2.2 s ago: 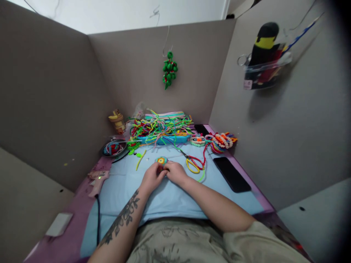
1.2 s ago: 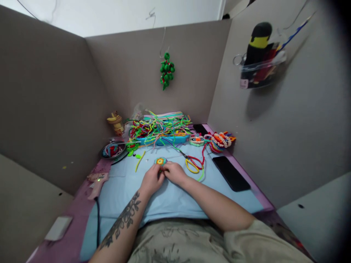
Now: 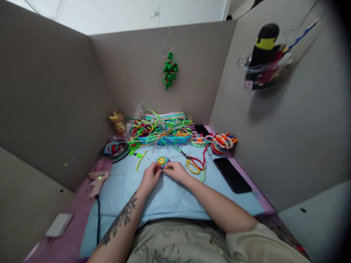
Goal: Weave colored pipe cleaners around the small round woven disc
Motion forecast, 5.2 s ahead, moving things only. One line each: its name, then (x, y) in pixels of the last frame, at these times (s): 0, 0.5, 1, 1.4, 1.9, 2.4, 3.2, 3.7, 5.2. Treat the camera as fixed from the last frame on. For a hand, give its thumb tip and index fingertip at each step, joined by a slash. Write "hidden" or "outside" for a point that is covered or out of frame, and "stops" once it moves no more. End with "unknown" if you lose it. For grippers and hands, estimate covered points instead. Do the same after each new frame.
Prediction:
small round woven disc: (162, 161) (162, 162) (163, 161) (161, 161) (160, 161) (159, 159) (161, 158) (160, 158) (142, 112)
green and red pipe cleaner strand: (203, 175) (201, 175) (201, 174) (201, 175) (201, 174) (201, 174) (203, 174) (201, 173) (162, 135)
left hand: (160, 170)/(161, 170) (160, 169)/(160, 169) (163, 167)/(158, 165) (164, 165)/(155, 164) (162, 164)/(153, 164) (162, 163)/(151, 163) (164, 166)/(161, 160) (162, 164)/(159, 161) (141, 115)/(138, 112)
right hand: (165, 171)/(163, 172) (164, 169)/(163, 171) (165, 168)/(164, 170) (165, 168)/(163, 169) (164, 167)/(162, 168) (165, 165)/(163, 167) (168, 163)/(165, 165) (167, 163)/(165, 165) (170, 142)/(171, 142)

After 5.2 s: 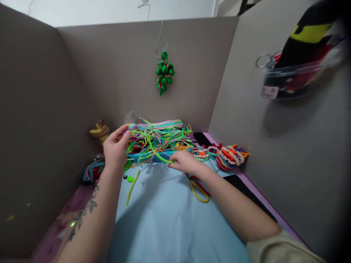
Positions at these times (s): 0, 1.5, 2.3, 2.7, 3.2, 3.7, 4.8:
small round woven disc: (132, 127) (151, 127) (155, 127) (156, 128) (144, 127) (146, 129) (147, 125)
green and red pipe cleaner strand: (159, 156) (186, 118) (186, 119) (193, 121) (160, 102) (144, 144) (163, 131)
left hand: (129, 132)/(125, 127) (154, 133)/(153, 131) (156, 134)/(156, 132) (157, 133)/(157, 132) (150, 132)/(148, 129) (144, 129)/(143, 127) (150, 131)/(149, 128)
right hand: (170, 164)/(171, 163) (187, 122)/(186, 122) (176, 127)/(177, 129) (167, 129)/(168, 131) (149, 141)/(153, 144) (145, 181)/(149, 182) (162, 133)/(166, 126)

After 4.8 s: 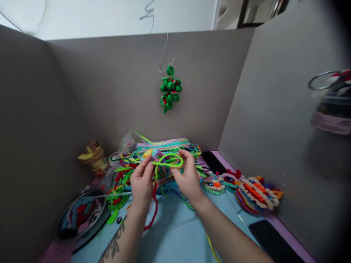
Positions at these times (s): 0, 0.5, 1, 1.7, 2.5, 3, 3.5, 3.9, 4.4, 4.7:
small round woven disc: (149, 154) (150, 155) (150, 154) (162, 158) (155, 158) (150, 158) (158, 158) stops
green and red pipe cleaner strand: (170, 162) (155, 181) (155, 188) (184, 194) (186, 187) (162, 184) (176, 188) (187, 195) (188, 196) (190, 198)
left hand: (153, 163)/(152, 157) (155, 164)/(155, 158) (154, 161)/(152, 155) (162, 167)/(161, 161) (159, 165)/(156, 163) (155, 166)/(154, 164) (163, 168)/(160, 166) (165, 169)/(162, 167) stops
right hand: (170, 166)/(174, 155) (152, 193)/(161, 197) (170, 168)/(170, 164) (177, 161)/(175, 163) (175, 162)/(171, 162) (162, 186)/(158, 194) (170, 167)/(169, 166) (171, 166)/(170, 168) stops

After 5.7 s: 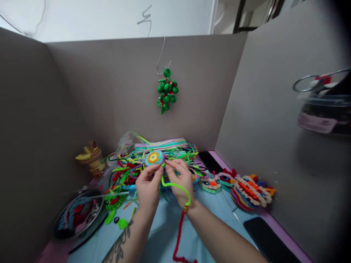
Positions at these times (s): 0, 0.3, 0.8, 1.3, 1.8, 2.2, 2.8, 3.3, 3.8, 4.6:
small round woven disc: (155, 159) (158, 158) (157, 157) (158, 159) (161, 158) (166, 156) (163, 158) (167, 158) (166, 157) (161, 159)
green and red pipe cleaner strand: (188, 195) (193, 190) (197, 174) (194, 155) (179, 152) (177, 154) (180, 149) (186, 147) (184, 148) (183, 154)
left hand: (162, 168)/(160, 165) (155, 167)/(164, 165) (154, 166)/(163, 164) (162, 167)/(160, 164) (158, 166)/(162, 164) (160, 168)/(162, 161) stops
right hand: (167, 165)/(164, 161) (167, 163)/(166, 162) (167, 164)/(167, 162) (182, 153)/(181, 155) (168, 161)/(169, 165) (172, 157)/(168, 164) (173, 159)/(175, 162) (176, 157)/(178, 159) (172, 159)/(174, 161) (168, 167)/(167, 170)

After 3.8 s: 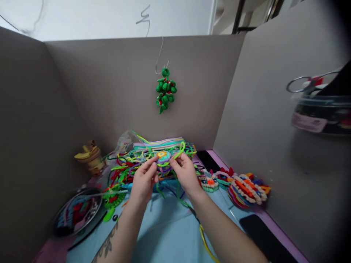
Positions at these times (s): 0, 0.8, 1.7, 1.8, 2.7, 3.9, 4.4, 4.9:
small round woven disc: (163, 156) (159, 158) (154, 155) (150, 154) (90, 149) (157, 156) stops
green and red pipe cleaner strand: (182, 147) (181, 154) (172, 161) (170, 158) (141, 159) (165, 122) (180, 130) (186, 132)
left hand: (159, 163)/(158, 157) (159, 166)/(158, 164) (155, 164)/(150, 159) (151, 163)/(145, 158) (97, 157)/(85, 156) (159, 166)/(153, 161) (163, 168)/(156, 160) (159, 165)/(154, 161)
right hand: (170, 158)/(172, 160) (166, 166)/(164, 168) (172, 161)/(168, 156) (176, 159)/(173, 152) (182, 168)/(181, 169) (174, 161)/(176, 159) (162, 169)/(164, 167) (177, 157)/(179, 158)

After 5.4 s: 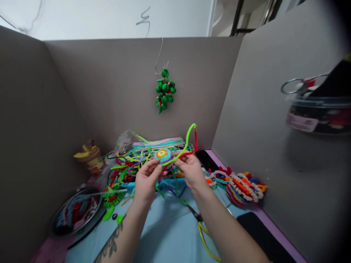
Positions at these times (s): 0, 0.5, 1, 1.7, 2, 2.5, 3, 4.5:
small round woven disc: (162, 156) (164, 155) (159, 155) (137, 149) (147, 151) (154, 153) (151, 152) (161, 156)
green and red pipe cleaner strand: (192, 127) (181, 139) (193, 141) (143, 180) (156, 175) (172, 161) (152, 185) (170, 190)
left hand: (163, 167)/(159, 162) (164, 168)/(162, 163) (161, 166)/(158, 162) (143, 159)/(137, 157) (151, 161)/(146, 159) (158, 165)/(153, 162) (155, 162)/(149, 160) (162, 167)/(157, 164)
right hand: (172, 158)/(176, 156) (164, 168)/(170, 150) (168, 165)/(172, 151) outside (166, 168)/(167, 171) (159, 172)/(161, 169) (155, 195)/(156, 200) (165, 165)/(166, 165)

